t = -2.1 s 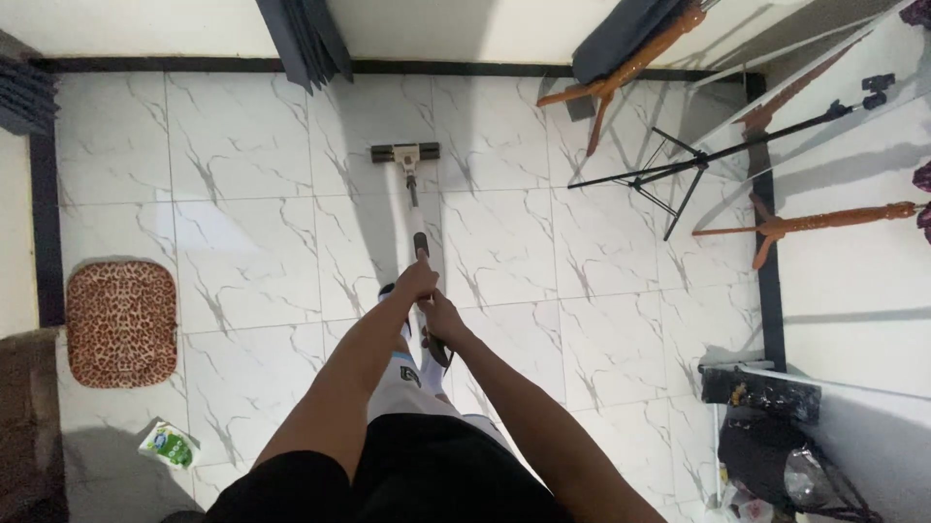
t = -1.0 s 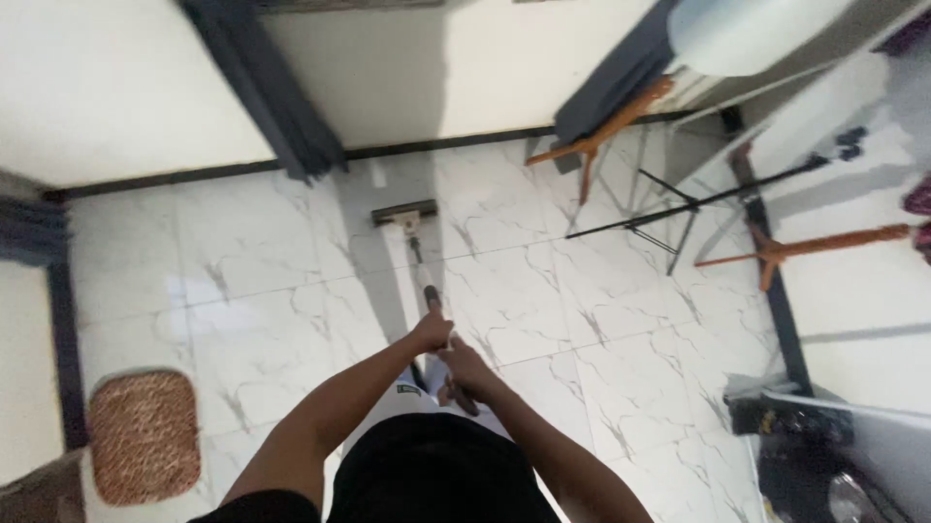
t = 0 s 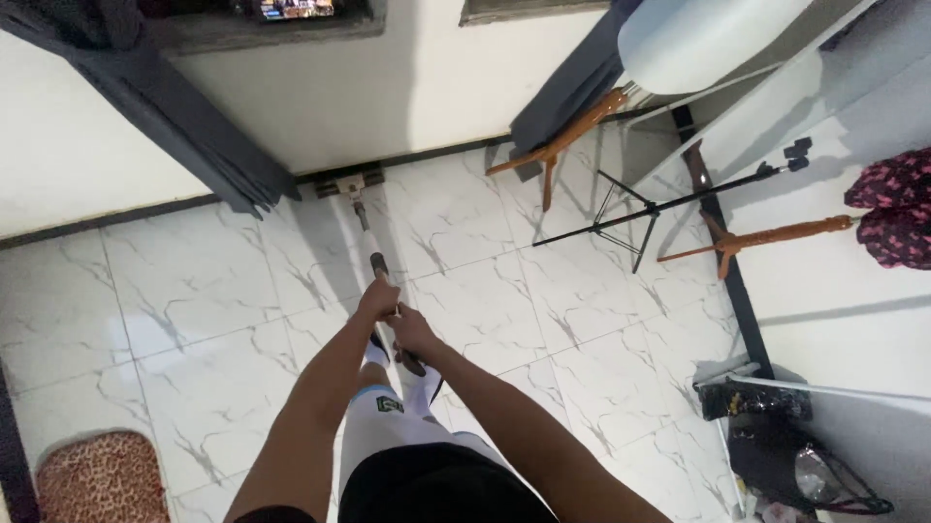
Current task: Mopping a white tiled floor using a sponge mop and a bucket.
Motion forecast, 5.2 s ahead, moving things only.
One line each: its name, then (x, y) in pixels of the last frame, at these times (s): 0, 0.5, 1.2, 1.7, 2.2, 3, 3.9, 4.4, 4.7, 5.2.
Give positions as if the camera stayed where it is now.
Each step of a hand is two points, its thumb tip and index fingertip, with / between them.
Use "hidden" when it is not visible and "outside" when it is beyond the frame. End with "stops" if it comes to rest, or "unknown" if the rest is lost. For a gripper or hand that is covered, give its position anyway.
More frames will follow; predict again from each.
long-handled sponge mop: (378, 263) (399, 292) (392, 266) (415, 310) (404, 295) (422, 292) (414, 266) (413, 260) (428, 284) (451, 343)
left hand: (402, 287)/(376, 266) (424, 322)/(399, 297) (412, 294)/(388, 271) (442, 334)/(417, 312) (432, 319)/(404, 293) (447, 317)/(419, 291) (428, 287)/(408, 268) (431, 281)/(407, 261) (446, 307)/(425, 286) (468, 369)/(458, 358)
right hand: (387, 317)/(384, 315) (416, 350)/(412, 342) (403, 323)/(399, 323) (438, 368)/(432, 363) (424, 351)/(419, 353) (441, 349)/(437, 345) (420, 323)/(416, 319) (426, 315)/(424, 311) (445, 341)/(440, 337) (482, 405)/(476, 401)

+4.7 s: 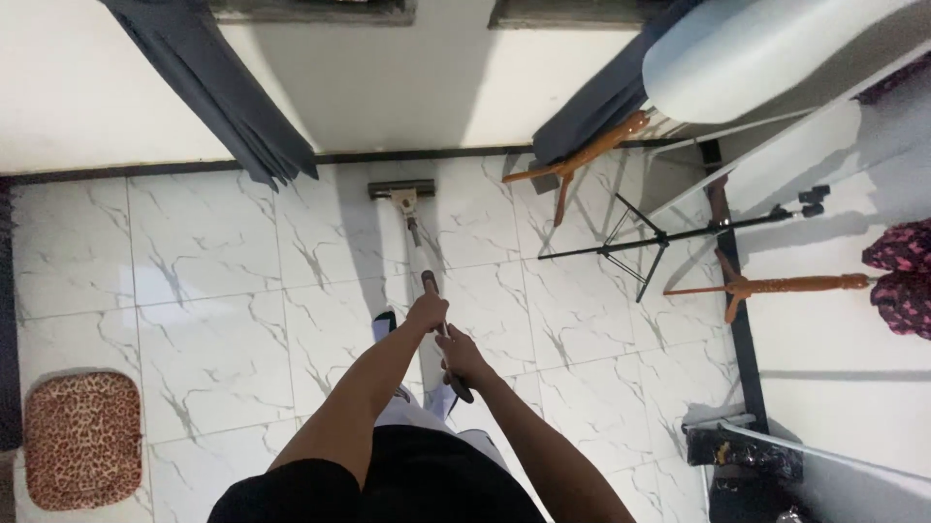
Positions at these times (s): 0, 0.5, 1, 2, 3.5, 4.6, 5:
long-handled sponge mop: (429, 280) (444, 342) (444, 307) (459, 318) (439, 254) (461, 321) (455, 273)
left hand: (444, 305)/(426, 282) (457, 371)/(448, 359) (441, 345)/(440, 328) (469, 356)/(465, 345) (455, 282)/(435, 256) (464, 353)/(459, 334) (462, 306)/(450, 281)
right hand: (438, 337)/(433, 333) (465, 407)/(460, 402) (450, 376)/(448, 369) (477, 385)/(473, 374) (450, 307)/(447, 303) (472, 381)/(467, 374) (468, 328)/(463, 323)

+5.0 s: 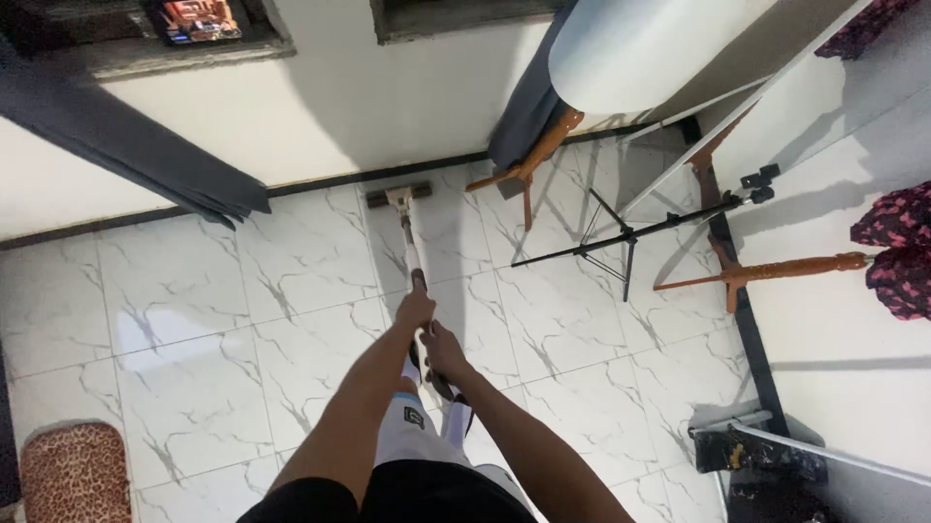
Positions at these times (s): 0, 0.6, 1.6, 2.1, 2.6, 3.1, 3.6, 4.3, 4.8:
long-handled sponge mop: (417, 279) (427, 281) (461, 315) (437, 264) (434, 243) (437, 244) (464, 290) (490, 335) (504, 351)
left hand: (434, 311)/(422, 286) (443, 311)/(427, 288) (477, 336)/(455, 308) (453, 285)/(438, 262) (453, 272)/(437, 247) (457, 270)/(439, 246) (484, 312)/(463, 289) (504, 353)/(479, 328) (519, 369)/(500, 346)
right hand: (423, 333)/(421, 327) (432, 339)/(430, 331) (474, 374)/(468, 364) (442, 312)/(437, 306) (444, 290)/(441, 287) (450, 295)/(448, 290) (486, 346)/(480, 337) (512, 401)/(505, 392) (535, 422)/(523, 407)

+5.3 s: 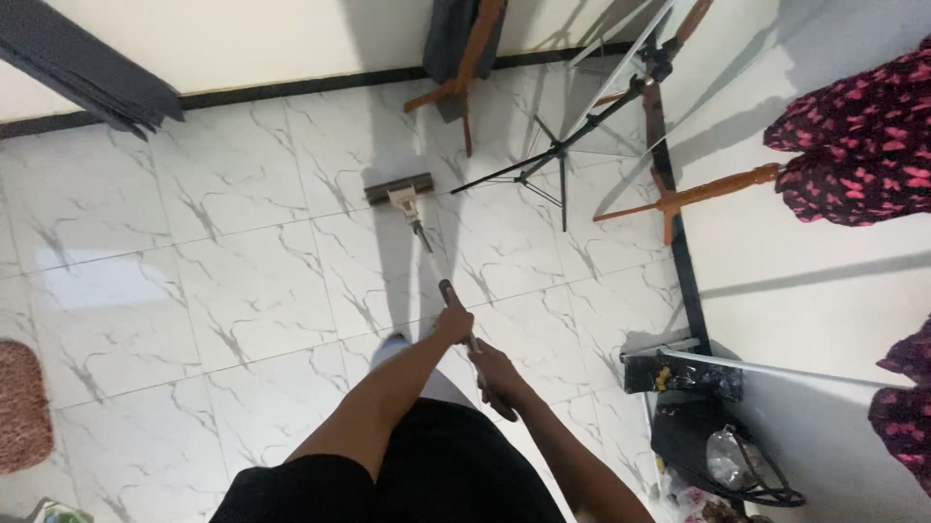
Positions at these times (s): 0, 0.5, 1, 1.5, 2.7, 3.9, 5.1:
long-handled sponge mop: (447, 289) (439, 256) (408, 205) (412, 225) (454, 362) (444, 333) (445, 367)
left hand: (469, 313)/(451, 290) (454, 280)/(435, 258) (427, 233)/(402, 207) (430, 261)/(429, 255) (462, 392)/(459, 375) (450, 364)/(450, 356) (464, 384)/(447, 357)
right hand: (470, 349)/(467, 339) (456, 315)/(451, 304) (421, 256)/(416, 255) (427, 273)/(424, 273) (477, 439)/(471, 420) (456, 417)/(458, 385) (452, 443)/(456, 417)

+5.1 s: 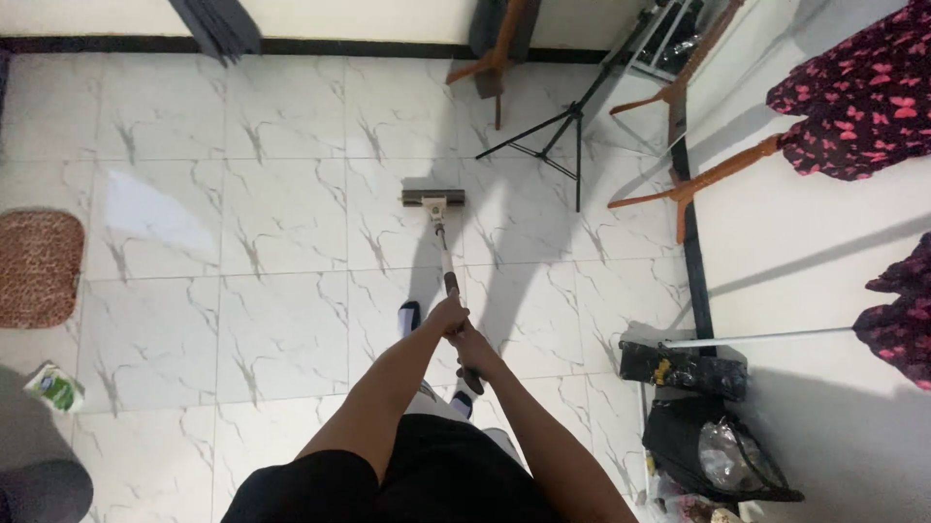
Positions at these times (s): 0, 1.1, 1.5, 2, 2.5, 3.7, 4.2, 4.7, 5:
long-handled sponge mop: (451, 282) (455, 288) (446, 254) (477, 342) (455, 302) (462, 360) (461, 418) (461, 456) (471, 478)
left hand: (466, 312)/(454, 287) (466, 326)/(465, 313) (465, 284)/(444, 261) (495, 381)/(479, 354) (468, 327)/(449, 298) (472, 391)/(465, 365) (478, 436)/(455, 412) (478, 480)/(468, 452) (486, 511)/(475, 481)
right hand: (447, 333)/(454, 319) (459, 345)/(461, 332) (456, 320)/(462, 301) (489, 441)/(496, 410) (458, 365)/(461, 346) (476, 438)/(482, 413) (469, 493)/(479, 464) outside/(478, 513) outside

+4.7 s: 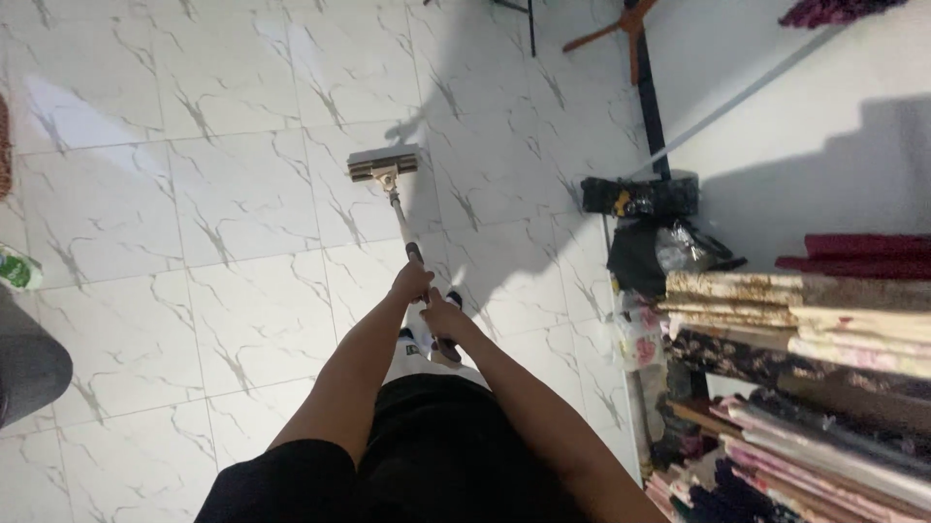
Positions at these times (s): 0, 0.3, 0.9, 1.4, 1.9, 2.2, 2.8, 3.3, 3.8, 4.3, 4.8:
long-handled sponge mop: (413, 251) (424, 271) (420, 279) (421, 285) (436, 301) (446, 316) (426, 307) (388, 231) (390, 231) (435, 282) (467, 334)
left hand: (432, 280)/(422, 261) (441, 302)/(429, 281) (439, 304)/(420, 283) (443, 306)/(416, 284) (456, 321)/(428, 298) (466, 334)/(438, 310) (444, 328)/(422, 304) (400, 269)/(399, 250) (409, 258)/(390, 233) (456, 302)/(430, 277) (486, 347)/(463, 324)
right hand: (422, 312)/(431, 292) (439, 349)/(440, 326) (428, 342)/(436, 326) (435, 348)/(440, 333) (454, 363)/(459, 348) (469, 386)/(475, 365) (439, 378)/(441, 366) (390, 288)/(396, 278) (389, 286)/(403, 275) (455, 343)/(458, 324) (497, 403)/(485, 389)

